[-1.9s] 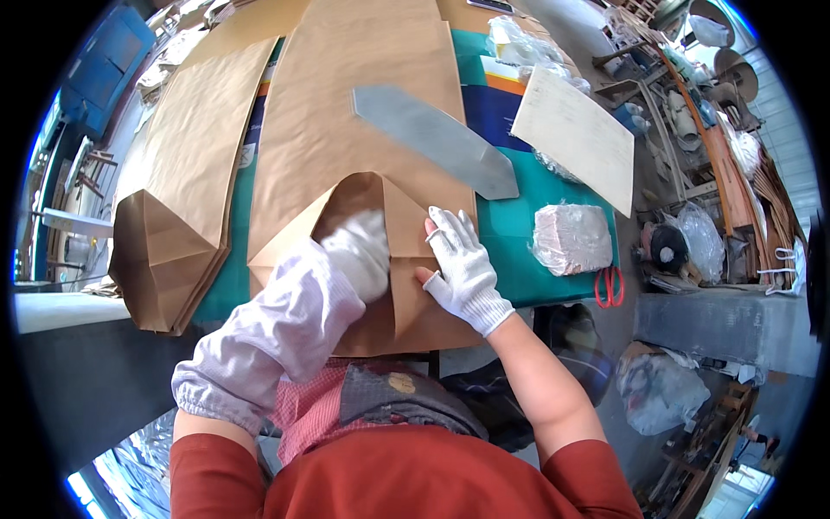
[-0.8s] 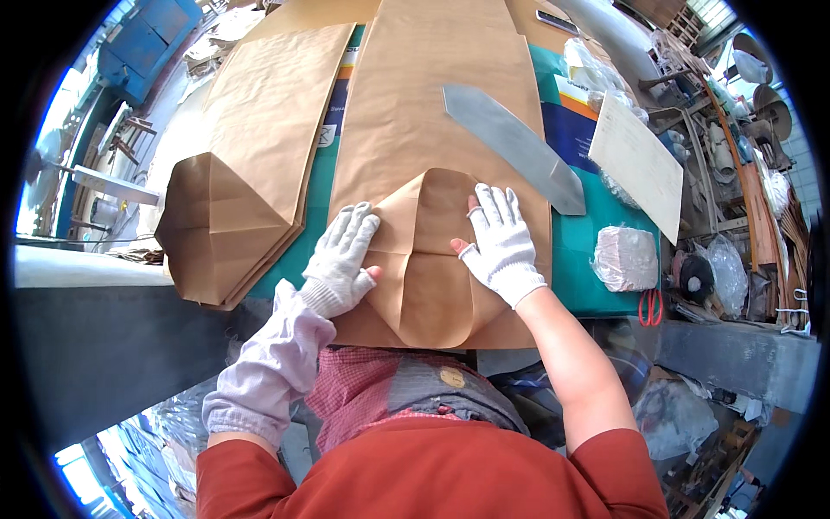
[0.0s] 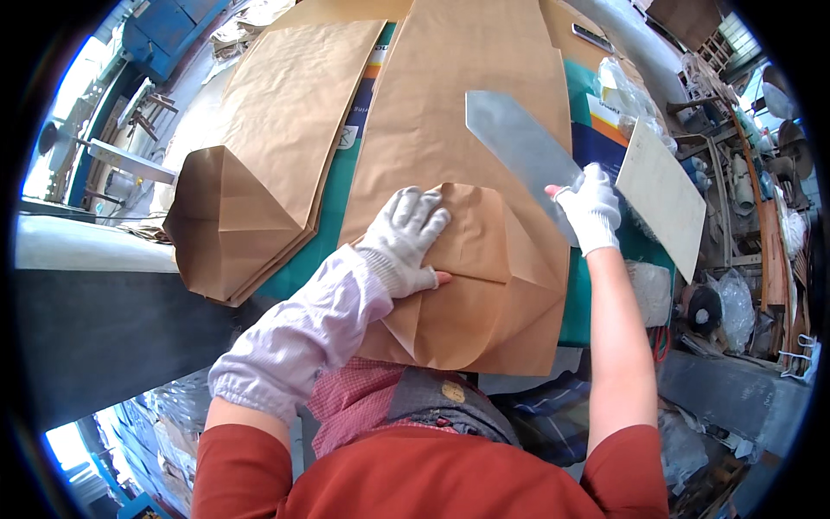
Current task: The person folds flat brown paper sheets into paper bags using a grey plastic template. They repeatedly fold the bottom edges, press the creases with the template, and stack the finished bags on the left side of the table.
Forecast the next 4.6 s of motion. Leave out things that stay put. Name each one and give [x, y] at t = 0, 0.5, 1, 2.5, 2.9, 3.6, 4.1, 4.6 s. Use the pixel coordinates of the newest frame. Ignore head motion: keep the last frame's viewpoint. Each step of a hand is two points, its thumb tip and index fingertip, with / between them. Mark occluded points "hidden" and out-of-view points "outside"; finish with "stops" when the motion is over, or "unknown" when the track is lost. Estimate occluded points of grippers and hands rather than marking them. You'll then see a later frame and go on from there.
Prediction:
grey plastic template: [529, 156] [448, 273] [437, 272] [456, 259] [462, 239] [440, 263] [554, 164] [554, 164]
brown paper bag: [462, 153] [463, 147] [455, 149] [480, 130] [479, 123] [478, 122] [458, 127] [256, 118]
left hand: [438, 275]/[440, 209] [372, 303]/[346, 251] [385, 318]/[385, 278] [392, 294]/[394, 281] [413, 252]/[397, 204] [385, 258]/[374, 215] [347, 240]/[349, 230] [163, 181]/[162, 181]
right hand: [557, 188]/[586, 178] [507, 261]/[517, 256] [492, 253]/[503, 247] [505, 313]/[512, 298] [499, 271]/[535, 237] [504, 276]/[528, 239] [543, 266]/[558, 244] [307, 191]/[296, 166]

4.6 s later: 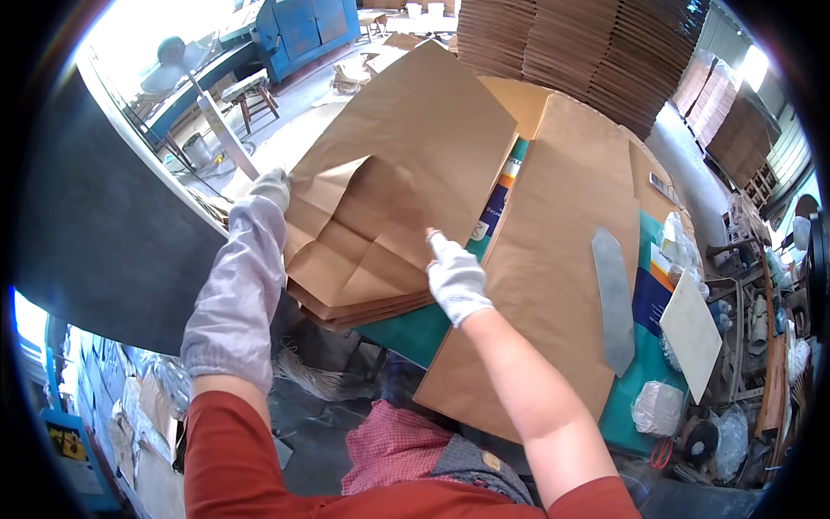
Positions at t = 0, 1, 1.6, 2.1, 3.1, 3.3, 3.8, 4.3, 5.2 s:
brown paper bag: [402, 175] [430, 196] stops
brown paper bag: [551, 253] [558, 287] [566, 283] [567, 254] [568, 254] [572, 259] [573, 252] [589, 260] [566, 273]
left hand: [292, 180]/[288, 179] [469, 336]/[486, 313] [441, 335]/[472, 320] [459, 308]/[443, 312] [482, 307]/[480, 288] [525, 371]/[558, 334] [509, 337]/[524, 284] [528, 353]/[556, 308] [492, 420]/[502, 407]
right hand: [439, 262]/[435, 237] [599, 393]/[598, 393] [591, 403]/[598, 397] [596, 381]/[604, 391] [551, 365]/[575, 336] [524, 345]/[539, 313] [592, 367]/[609, 345] [559, 384]/[591, 344] [631, 399]/[599, 375]

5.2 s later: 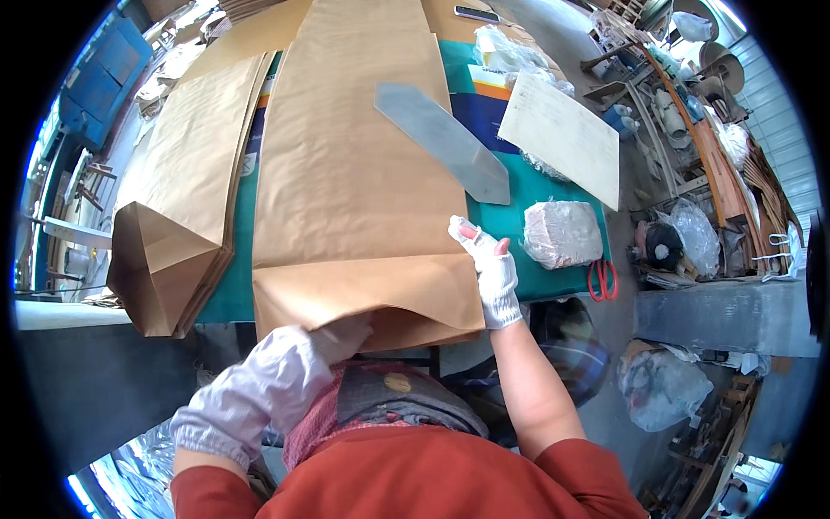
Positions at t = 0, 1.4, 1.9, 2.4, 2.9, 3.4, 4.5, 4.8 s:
grey plastic template: [444, 139] [444, 139] [444, 139] [436, 135] [367, 263] [361, 258] [370, 256] [365, 249]
brown paper bag: [361, 145] [355, 147] [358, 148] [359, 148] [354, 140] [353, 142] [374, 134] [360, 130]
left hand: [372, 330]/[379, 312] [256, 239]/[279, 221] [323, 286]/[310, 233] [360, 264]/[348, 206] [304, 312]/[274, 264] [324, 317]/[316, 282] [315, 317]/[320, 288] [320, 289]/[320, 275]
right hand: [511, 239]/[462, 228] [389, 252]/[399, 207] [384, 241]/[395, 197] [465, 157]/[494, 148] [417, 233]/[427, 229] [412, 228]/[422, 224] [396, 252]/[384, 233] [430, 284]/[431, 267]

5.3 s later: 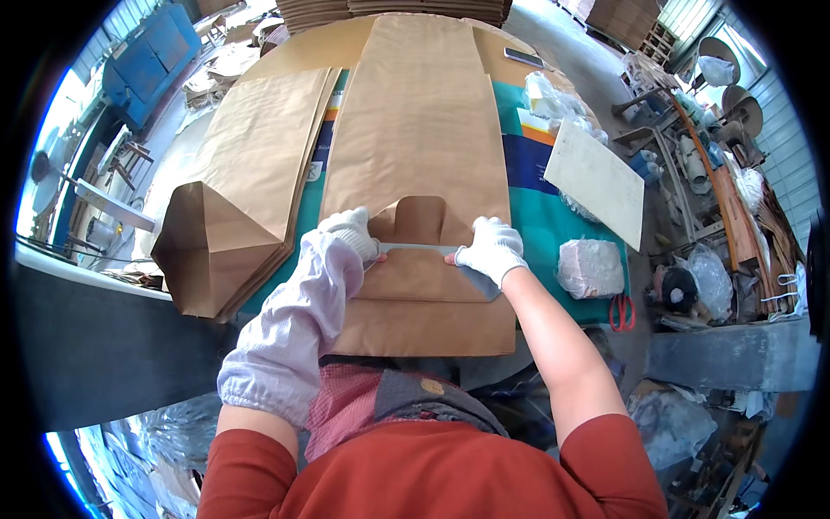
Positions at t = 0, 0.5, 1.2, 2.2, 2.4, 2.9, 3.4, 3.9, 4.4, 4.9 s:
grey plastic template: [415, 259] [494, 181] stops
brown paper bag: [416, 152] [417, 151] [401, 157] [255, 166] stops
brown paper bag: hidden hidden hidden [395, 176] [411, 183] [421, 179] [416, 179] [409, 152] [403, 152] [416, 141]
left hand: [377, 258]/[364, 229] [407, 299]/[417, 251] [317, 257]/[313, 259] [155, 238]/[140, 226] [263, 259]/[260, 229] [339, 266]/[338, 239] [304, 289]/[327, 256] [325, 249]/[315, 260] [323, 246]/[316, 255] [410, 285]/[425, 230]
right hand: [456, 259]/[482, 234] [431, 305]/[430, 255] [490, 265]/[492, 245] [350, 273]/[351, 243] [485, 278]/[500, 252] [513, 267]/[510, 272] [504, 291]/[504, 289] [504, 265]/[520, 271] [487, 257]/[488, 228] [395, 251]/[400, 217]

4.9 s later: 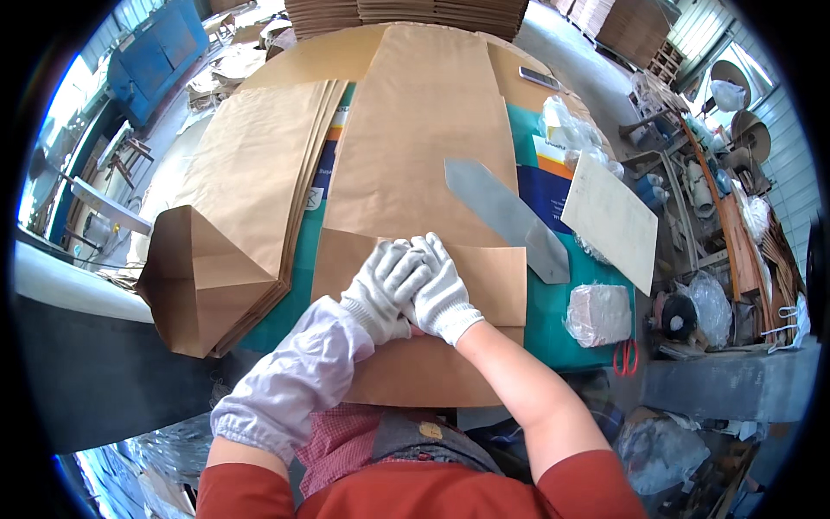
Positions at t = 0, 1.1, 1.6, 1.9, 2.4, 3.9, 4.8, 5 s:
brown paper bag: [423, 175] [418, 189] [411, 194] [412, 197] [414, 194] [424, 215] [417, 204] [416, 201]
left hand: [411, 328]/[429, 273] [379, 321]/[385, 267] [379, 327]/[387, 277] [372, 331]/[387, 278] [375, 316]/[387, 273] [427, 289]/[427, 249] [358, 334]/[350, 286] [365, 339]/[357, 288]
right hand: [396, 291]/[402, 255] [423, 324]/[428, 277] [434, 340]/[450, 291] [471, 341]/[517, 296] [419, 338]/[418, 301] [466, 334]/[478, 294] [425, 306]/[446, 263] [425, 305]/[445, 265]

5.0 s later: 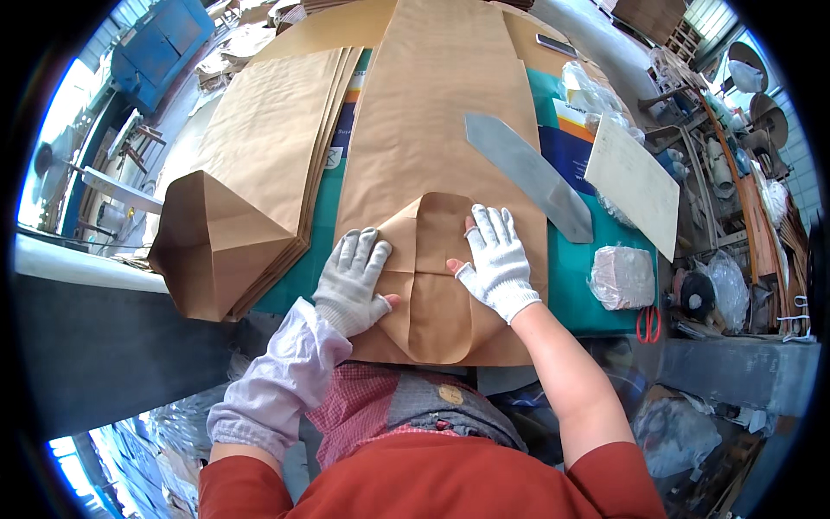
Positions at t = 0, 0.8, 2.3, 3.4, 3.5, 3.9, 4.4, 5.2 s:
grey plastic template: [530, 174] [436, 282] [440, 271] [446, 257] [445, 254] [437, 273] [426, 272] [494, 161]
brown paper bag: [442, 156] [438, 153] [457, 163] [448, 142] [446, 143] [449, 140] [445, 143] [245, 134]
left hand: [388, 298]/[381, 244] [402, 302]/[377, 249] [367, 323]/[377, 288] [401, 265]/[382, 213] [403, 260]/[382, 217] [406, 311]/[422, 255] [355, 281]/[334, 249] [154, 186]/[155, 184]
right hand: [452, 263]/[472, 221] [495, 262]/[504, 255] [434, 307]/[445, 251] [489, 281]/[519, 237] [482, 270]/[516, 230] [466, 309]/[475, 262] [482, 281]/[507, 250] [330, 195]/[321, 163]

